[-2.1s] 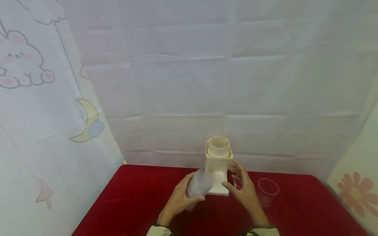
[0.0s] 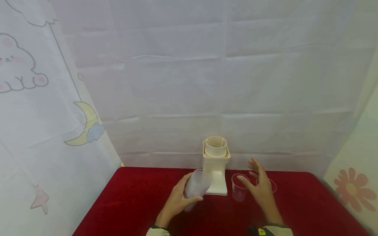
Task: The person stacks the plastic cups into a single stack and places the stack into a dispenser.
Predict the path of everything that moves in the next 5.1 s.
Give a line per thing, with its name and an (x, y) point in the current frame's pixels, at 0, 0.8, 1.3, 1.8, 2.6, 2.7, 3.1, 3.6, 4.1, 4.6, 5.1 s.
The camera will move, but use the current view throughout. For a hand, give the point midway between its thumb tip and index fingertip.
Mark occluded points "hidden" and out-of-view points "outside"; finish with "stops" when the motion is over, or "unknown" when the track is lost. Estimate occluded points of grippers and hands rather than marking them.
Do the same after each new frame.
right hand: (250, 169) (264, 167) (267, 167) (272, 167) (277, 171) (277, 172) (276, 177) (274, 181) (269, 183) (267, 182) (267, 179)

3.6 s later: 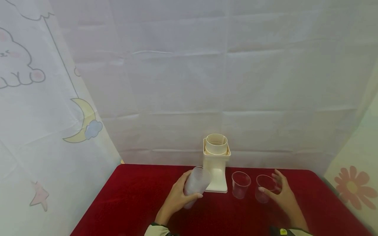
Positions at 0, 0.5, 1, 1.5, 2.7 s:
clear plastic cup: (265, 189) (265, 188) (264, 188) (263, 185) (265, 179)
right hand: (275, 180) (270, 181) (268, 180) (268, 177) (270, 173)

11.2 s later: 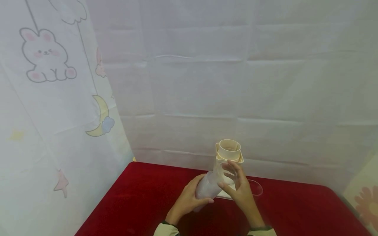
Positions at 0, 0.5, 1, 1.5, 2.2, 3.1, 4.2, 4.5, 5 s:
clear plastic cup: (219, 176) (217, 178) (215, 180) (214, 180) (212, 181) hidden hidden hidden hidden
right hand: (228, 173) (226, 174) (223, 176) (221, 177) (219, 179) (224, 177) (235, 174) (237, 174) (241, 174)

